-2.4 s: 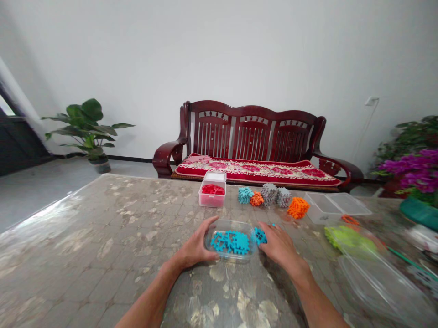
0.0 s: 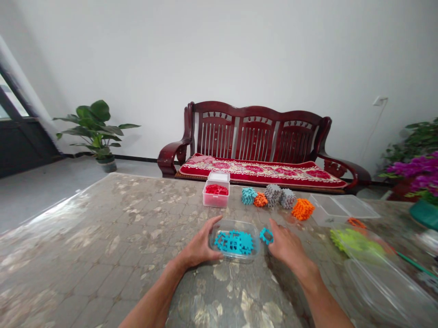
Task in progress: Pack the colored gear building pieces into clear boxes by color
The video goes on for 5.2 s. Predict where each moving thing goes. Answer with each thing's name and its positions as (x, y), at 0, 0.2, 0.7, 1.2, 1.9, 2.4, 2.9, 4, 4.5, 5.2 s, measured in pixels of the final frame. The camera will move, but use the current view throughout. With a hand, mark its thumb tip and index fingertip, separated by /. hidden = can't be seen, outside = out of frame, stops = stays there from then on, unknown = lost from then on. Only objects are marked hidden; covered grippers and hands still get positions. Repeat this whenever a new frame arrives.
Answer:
blue open-frame gear piece: (266, 236) (267, 227) (231, 243) hidden hidden hidden hidden hidden hidden hidden
stack of light teal gear pieces: (249, 196) (249, 196) (249, 196) (249, 196) (246, 196) (250, 206) (254, 220) (260, 225) stops
left hand: (224, 257)/(221, 217) (226, 259)/(223, 217) (232, 268)/(227, 219) (223, 260)/(220, 216) (221, 261)/(219, 217) (220, 261)/(219, 217) (224, 262)/(221, 218) (229, 261)/(224, 217) (227, 264)/(223, 219) (228, 265)/(223, 219)
right hand: (278, 240)/(270, 221) (273, 235)/(267, 210) (244, 241)/(233, 220) (255, 204)/(255, 189) (250, 204)/(240, 190) unknown

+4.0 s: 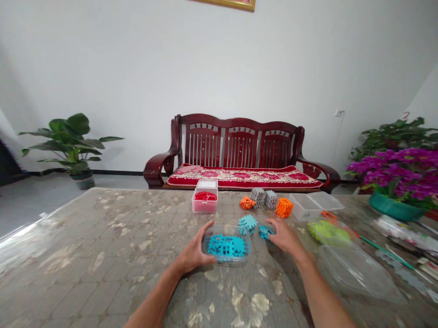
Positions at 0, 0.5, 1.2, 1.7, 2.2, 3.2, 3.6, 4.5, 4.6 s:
light teal round gear: hidden hidden (225, 239) (230, 233) hidden (215, 239) stops
right hand: (271, 235)/(263, 221) (256, 230)/(245, 213) (229, 245)/(219, 220) (233, 238)/(228, 213) unknown

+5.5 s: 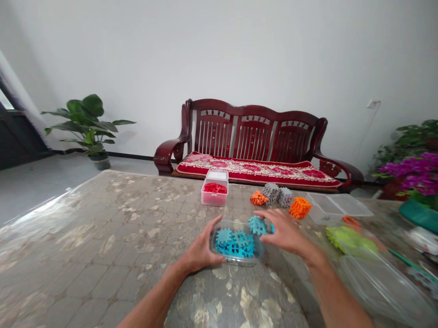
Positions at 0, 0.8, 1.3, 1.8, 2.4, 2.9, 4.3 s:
light teal round gear: hidden hidden (283, 232) (247, 240) (237, 240) hidden hidden
right hand: (264, 236)/(253, 214) (256, 243)/(244, 248) (287, 239)/(278, 228) (256, 245)/(245, 231) (240, 250)/(229, 254) (282, 235)/(275, 228) (241, 236)/(236, 237)

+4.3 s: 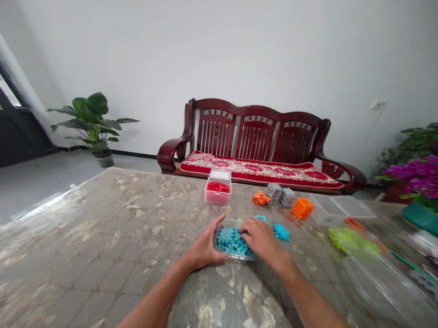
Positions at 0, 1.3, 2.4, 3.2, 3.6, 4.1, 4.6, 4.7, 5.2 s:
light teal square gear plate: hidden hidden (260, 222) (244, 245) stops
light teal square gear plate: hidden hidden hidden hidden hidden (266, 220) (252, 239) stops
right hand: (243, 235)/(239, 236) (238, 241)/(234, 222) (265, 231)/(257, 217) (249, 247)/(240, 238) (267, 230)/(259, 216) (268, 229)/(261, 210) (261, 248)/(248, 239) (260, 248)/(247, 241) (262, 248)/(250, 244)

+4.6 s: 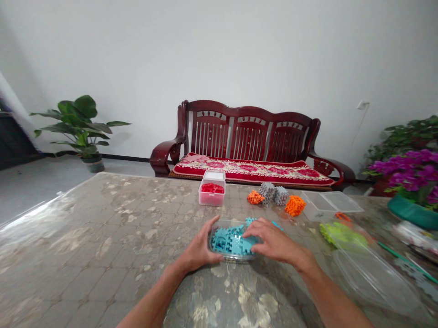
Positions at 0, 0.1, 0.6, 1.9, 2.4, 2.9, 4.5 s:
left hand: (225, 259)/(218, 217) (225, 259)/(218, 217) (226, 259)/(219, 217) (226, 260)/(219, 216) (226, 259)/(219, 217) (223, 260)/(222, 227) (222, 261)/(223, 229)
right hand: (255, 246)/(242, 239) (255, 246)/(242, 241) (256, 246)/(244, 244) (236, 233)/(226, 220) (233, 232)/(226, 231) (278, 231)/(274, 223) (285, 239)/(275, 230)

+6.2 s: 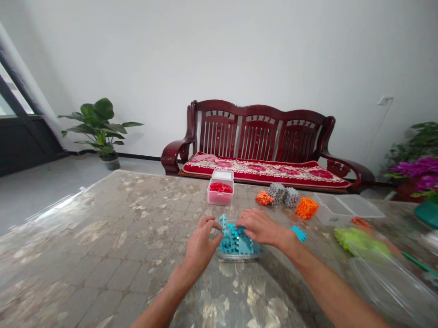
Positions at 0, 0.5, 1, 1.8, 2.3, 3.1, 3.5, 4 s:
light teal square gear plate: hidden hidden hidden (261, 224) (266, 219) (231, 240) stops
left hand: (218, 234)/(220, 232) (220, 236)/(223, 233) (220, 236)/(225, 223) (227, 262)/(226, 217) stops
right hand: (246, 229)/(238, 230) (241, 225)/(233, 228) (243, 229)/(237, 228) (265, 229)/(260, 215) (267, 223)/(265, 210) (231, 236)/(227, 229) (289, 234)/(288, 219) (297, 238)/(287, 223)

